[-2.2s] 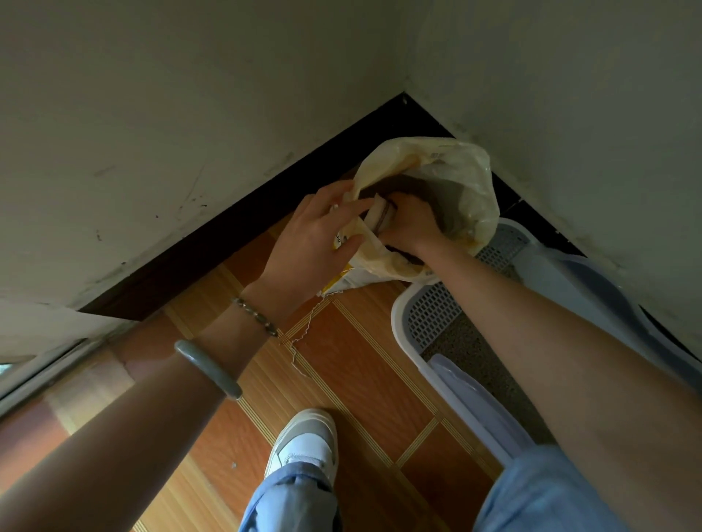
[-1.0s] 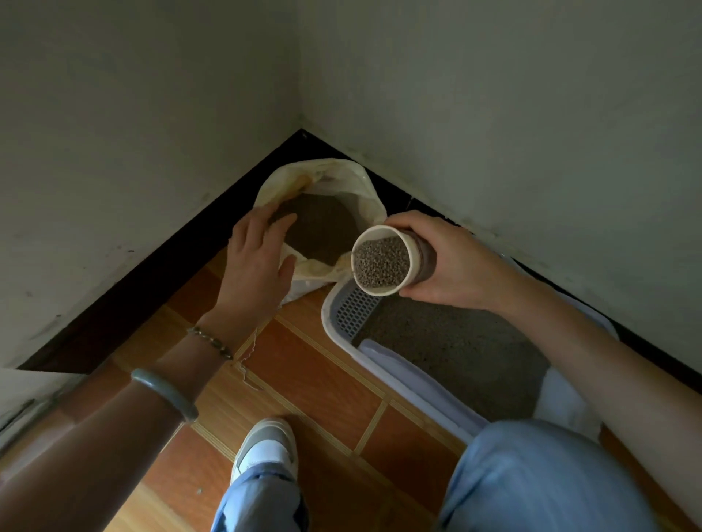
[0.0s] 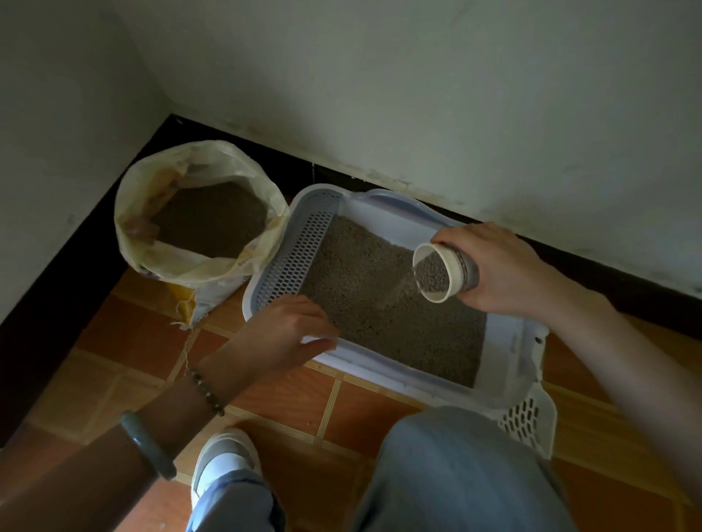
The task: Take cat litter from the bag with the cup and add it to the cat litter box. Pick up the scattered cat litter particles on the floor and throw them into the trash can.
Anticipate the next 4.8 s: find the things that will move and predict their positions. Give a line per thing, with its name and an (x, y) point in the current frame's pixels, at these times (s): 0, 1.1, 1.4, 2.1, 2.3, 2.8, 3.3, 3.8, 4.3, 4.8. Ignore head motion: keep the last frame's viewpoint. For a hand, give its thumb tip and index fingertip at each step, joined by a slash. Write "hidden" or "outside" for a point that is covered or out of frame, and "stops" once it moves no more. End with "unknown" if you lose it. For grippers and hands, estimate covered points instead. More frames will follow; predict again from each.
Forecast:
white paper cup: (444, 272) (509, 265) (506, 301) (470, 299) (447, 288) (295, 217) (196, 225) (195, 224) (176, 241) (176, 241)
left hand: (333, 343)/(334, 340) (337, 340)/(337, 339) (336, 340)/(337, 339) (337, 339)/(337, 336) (333, 342)/(336, 337) (275, 324)/(281, 315) (187, 296)/(187, 271) (173, 302)/(177, 271) (94, 385)/(80, 344) outside
right hand: (455, 293)/(430, 244) (522, 289)/(504, 237) (524, 320)/(492, 270) (515, 316)/(472, 274) (475, 305)/(433, 260) (302, 251)/(288, 183) (196, 253)/(195, 199) (194, 246)/(203, 186) (161, 314)/(132, 262) (134, 397)/(104, 367)

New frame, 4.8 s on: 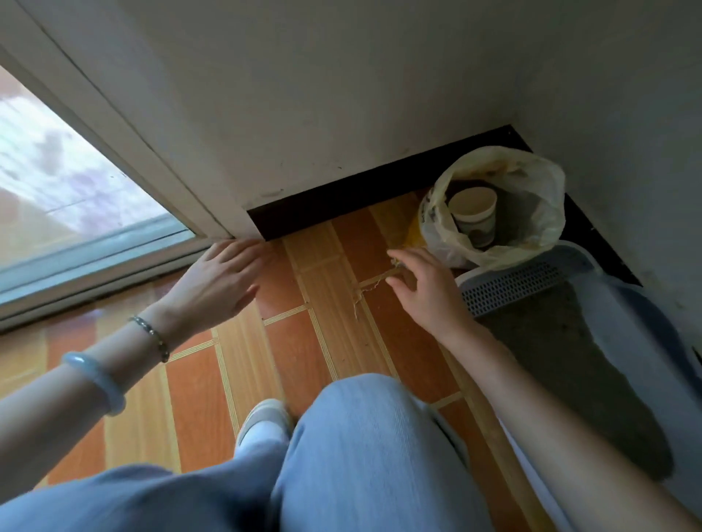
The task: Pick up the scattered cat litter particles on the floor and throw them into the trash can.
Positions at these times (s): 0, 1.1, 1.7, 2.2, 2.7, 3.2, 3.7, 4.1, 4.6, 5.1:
small bunch of cat litter particles: hidden hidden hidden (142, 390) (147, 389) (161, 366) (175, 342) (190, 335) (193, 332) (183, 328)
left hand: (252, 288)/(265, 252) (217, 334)/(210, 308) (168, 331)/(173, 316) (132, 375)/(143, 352) (132, 376)/(149, 351) (140, 338)/(150, 316) (162, 323)/(176, 306) (176, 316)/(196, 301) (180, 313)/(198, 298) (173, 312)/(189, 294)
right hand: (389, 275)/(388, 246) (264, 321)/(262, 318) (162, 335)/(168, 332) (167, 329)/(165, 328) (165, 324)/(170, 323) (144, 356)/(147, 355) (213, 268)/(209, 266) (248, 261)/(248, 256) (214, 275)/(214, 276) (198, 277)/(189, 278)

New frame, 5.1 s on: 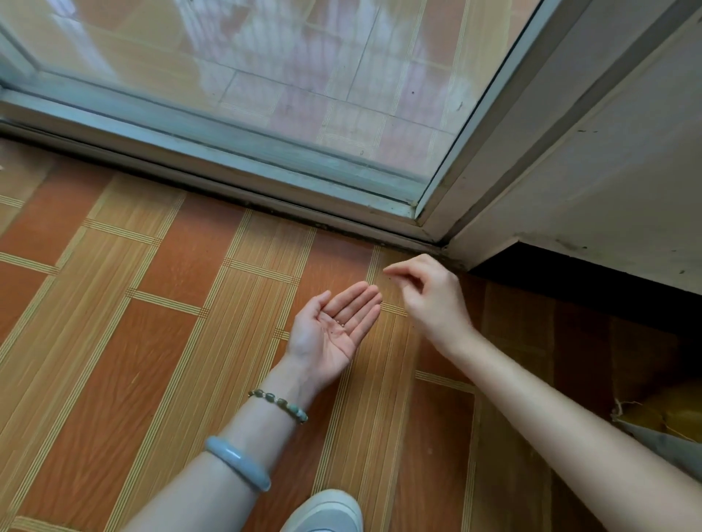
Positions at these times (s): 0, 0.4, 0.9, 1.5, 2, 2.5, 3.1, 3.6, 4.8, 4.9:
small bunch of cat litter particles: (338, 324) (328, 331) (333, 337) (350, 339) (345, 347) (357, 355) (386, 363) (399, 373) (452, 429) (454, 431)
left hand: (336, 293)/(372, 290) (326, 298)/(363, 296) (329, 303)/(364, 302) (349, 305)/(388, 304) (345, 315)/(381, 314) (354, 323)/(389, 322) (386, 331)/(426, 336) (401, 338)/(438, 343) (465, 393)/(504, 410) (468, 398)/(502, 411)
right hand: (396, 276)/(383, 269) (392, 277)/(390, 273) (385, 278)/(384, 279) (414, 303)/(405, 298) (414, 326)/(411, 323) (401, 338)/(397, 337) (493, 342)/(485, 331) (477, 344)/(474, 344) (536, 513)/(534, 491) (518, 512)/(519, 492)

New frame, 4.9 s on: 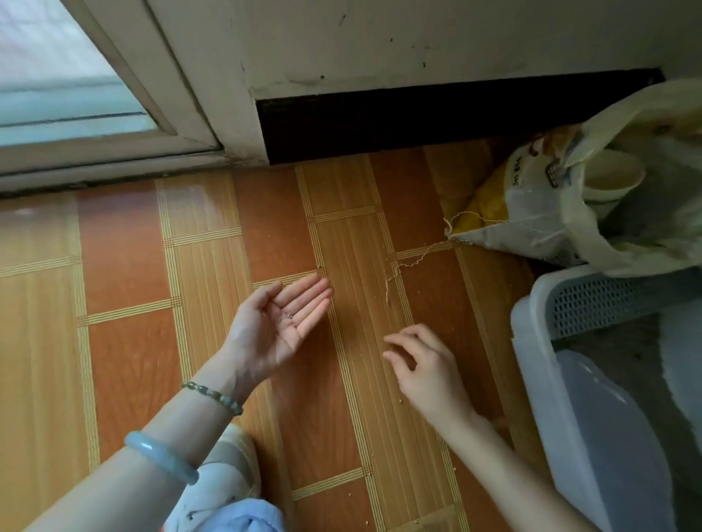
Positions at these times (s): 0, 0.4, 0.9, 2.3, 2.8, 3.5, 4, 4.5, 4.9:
small bunch of cat litter particles: (288, 319) (290, 324) (296, 324) (272, 317) (300, 284) (305, 290) (314, 290) (322, 286) (317, 289)
left hand: (292, 284)/(327, 279) (296, 288)/(331, 285) (299, 289)/(336, 289) (273, 282)/(308, 278) (294, 249)/(334, 245) (308, 256)/(346, 257) (317, 256)/(352, 257) (327, 255)/(363, 256) (323, 260)/(360, 261)
right hand: (387, 354)/(384, 338) (370, 360)/(368, 346) (378, 301)/(377, 292) (323, 266)/(320, 268) (304, 265)/(296, 267) (396, 250)/(397, 238) (381, 243)/(380, 242) (404, 245)/(393, 235) (391, 262)/(391, 252)

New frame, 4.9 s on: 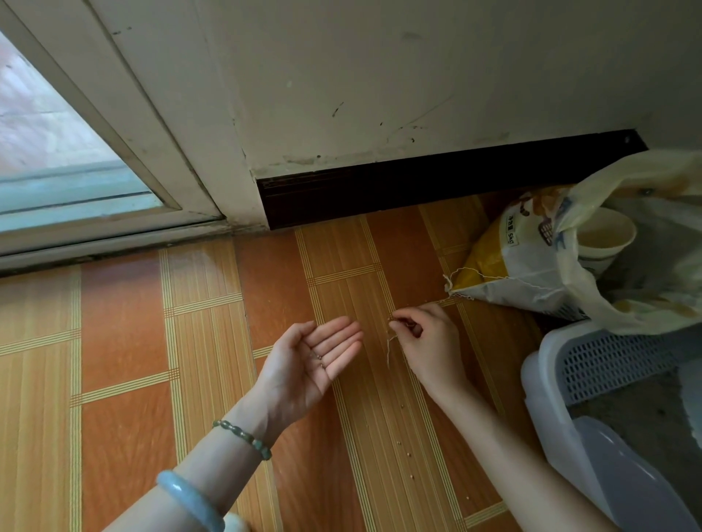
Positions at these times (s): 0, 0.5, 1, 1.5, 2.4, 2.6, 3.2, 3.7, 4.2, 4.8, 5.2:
small bunch of cat litter particles: (317, 356) (320, 360) (321, 370) (330, 377) (319, 340) (319, 335) (318, 339) (315, 344) (323, 347) (331, 352) (328, 352)
left hand: (323, 325)/(360, 326) (323, 327)/(359, 327) (325, 336)/(362, 339) (330, 341)/(365, 341) (320, 307)/(355, 305) (321, 302)/(355, 301) (320, 303)/(354, 304) (318, 310)/(352, 311) (326, 313)/(361, 315) (337, 319)/(372, 322) (335, 320)/(370, 322)
right hand: (392, 321)/(391, 311) (364, 333)/(363, 333) (389, 333)/(390, 321) (351, 353)/(346, 355) (428, 301)/(427, 299) (416, 294)/(414, 294) (430, 298)/(425, 291) (411, 309)/(409, 301) (395, 306)/(390, 307) (413, 339)/(412, 328) (405, 334)/(402, 329)

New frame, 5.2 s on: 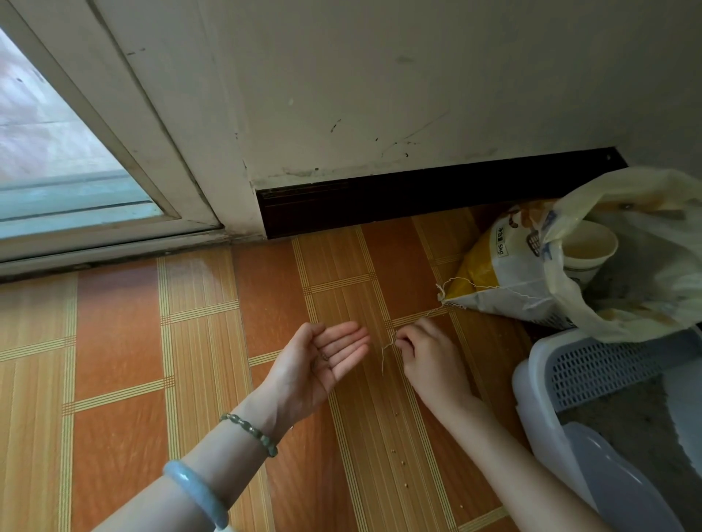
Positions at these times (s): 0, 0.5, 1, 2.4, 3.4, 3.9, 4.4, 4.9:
small bunch of cat litter particles: (324, 360) (333, 365) (322, 361) (329, 365) (333, 366) (328, 366) (331, 369) (337, 364)
left hand: (331, 328)/(365, 330) (338, 330)/(372, 336) (333, 327)/(370, 336) (339, 330)/(377, 340) stops
right hand: (399, 342)/(396, 337) (350, 355)/(347, 350) (425, 360)/(424, 347) (428, 346)/(422, 338) (376, 341)/(361, 338) (414, 361)/(412, 351) (423, 368)/(413, 361) (347, 356)/(345, 357)

